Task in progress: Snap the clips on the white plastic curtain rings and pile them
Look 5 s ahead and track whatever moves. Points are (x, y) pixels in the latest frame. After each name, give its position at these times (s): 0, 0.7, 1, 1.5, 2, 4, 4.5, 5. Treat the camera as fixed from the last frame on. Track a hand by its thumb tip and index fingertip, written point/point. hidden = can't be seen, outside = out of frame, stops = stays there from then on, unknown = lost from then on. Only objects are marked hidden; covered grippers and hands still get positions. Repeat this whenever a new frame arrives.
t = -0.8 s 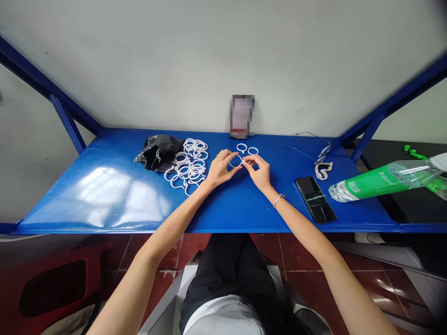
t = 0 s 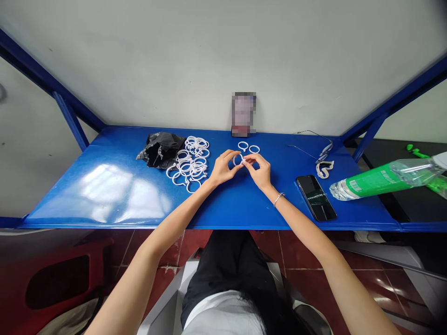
white plastic curtain ring: (238, 160) (240, 162) (240, 161) (241, 162) (237, 160) (266, 153) stops
left hand: (245, 164)/(242, 154) (248, 166)/(244, 157) (248, 166)/(244, 158) (247, 165)/(244, 157) (239, 164)/(243, 152) (229, 160)/(233, 158) (230, 160)/(234, 151) (229, 158)/(232, 155)

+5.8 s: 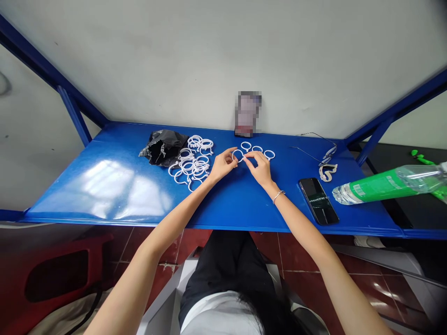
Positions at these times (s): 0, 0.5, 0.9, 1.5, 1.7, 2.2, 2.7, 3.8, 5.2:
white plastic curtain ring: (237, 155) (239, 157) (240, 157) (239, 158) (239, 159) (239, 160) (240, 159) (243, 160) (245, 162)
left hand: (238, 160)/(239, 149) (246, 163)/(242, 150) (246, 164)/(241, 151) (246, 164)/(242, 153) (246, 164)/(242, 154) (246, 164)/(242, 155) (244, 164)/(242, 153) (247, 166)/(245, 153) (251, 167)/(247, 157)

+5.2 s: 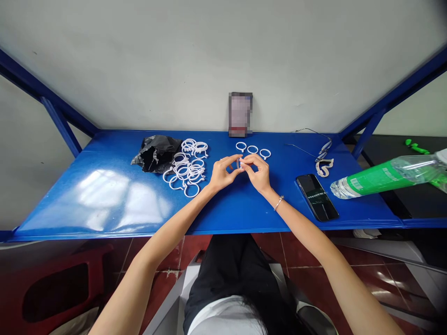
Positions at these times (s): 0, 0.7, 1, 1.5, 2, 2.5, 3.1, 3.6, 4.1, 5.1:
white plastic curtain ring: hidden hidden hidden (212, 148) (233, 165) (236, 158) (240, 159) (239, 158) (239, 161) (239, 164)
white plastic curtain ring: hidden hidden hidden (210, 150) (228, 161) (213, 154) stops
left hand: (247, 168)/(243, 157) (220, 156)/(219, 145) (204, 153)/(209, 148) (215, 148)/(218, 141) (236, 162)/(236, 156) (217, 148)/(217, 146) (243, 166)/(243, 148) (243, 165)/(240, 152) (243, 165)/(241, 156) (244, 167)/(241, 159)

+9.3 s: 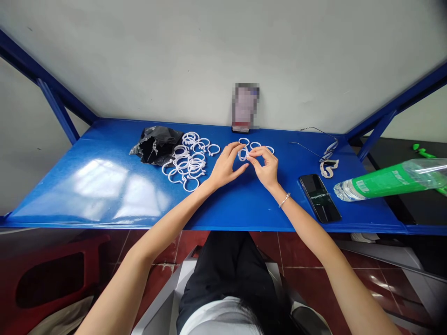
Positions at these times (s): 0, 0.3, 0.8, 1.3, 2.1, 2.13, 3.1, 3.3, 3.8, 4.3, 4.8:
white plastic curtain ring: (243, 154) (243, 157) (242, 159) (242, 158) (256, 158) stops
white plastic curtain ring: (214, 149) (214, 149) (214, 149) (214, 149) (216, 149) (216, 149) (242, 159) stops
left hand: (247, 163)/(246, 146) (247, 163)/(248, 149) (248, 163)/(248, 153) (245, 162)/(246, 152) (217, 153)/(218, 153) (217, 153)/(219, 154) (246, 155)/(244, 159) (242, 151)/(241, 152) (245, 155)/(246, 154) (245, 158)/(246, 152) (246, 159)/(244, 159)
right hand: (248, 155)/(249, 158) (248, 156)/(248, 159) (248, 157)/(248, 161) (247, 157)/(244, 156) (261, 158)/(257, 157) (261, 159)/(256, 158) (247, 156)/(245, 158) (247, 156)/(248, 159) (239, 164)/(242, 168) (247, 156)/(243, 156) (245, 157)/(243, 158)

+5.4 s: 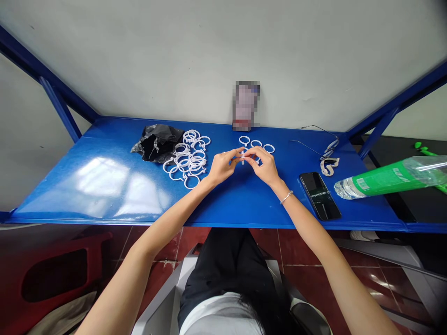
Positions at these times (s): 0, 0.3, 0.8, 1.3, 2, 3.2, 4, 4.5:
white plastic curtain ring: (242, 158) (243, 158) (244, 159) (244, 159) (243, 157) (245, 159) (251, 152) (267, 157)
left hand: (242, 157)/(244, 155) (241, 157)/(245, 152) (242, 157)/(245, 151) (243, 157)/(243, 155) (247, 161)/(247, 148) (249, 163)/(246, 154) (241, 156)/(238, 143) (209, 149)/(215, 147)
right hand: (244, 156)/(243, 158) (245, 156)/(244, 159) (245, 156)/(244, 160) (245, 156)/(243, 157) (246, 157)/(243, 155) (244, 158)/(243, 160) (255, 149)/(252, 150) (271, 156)/(268, 157)

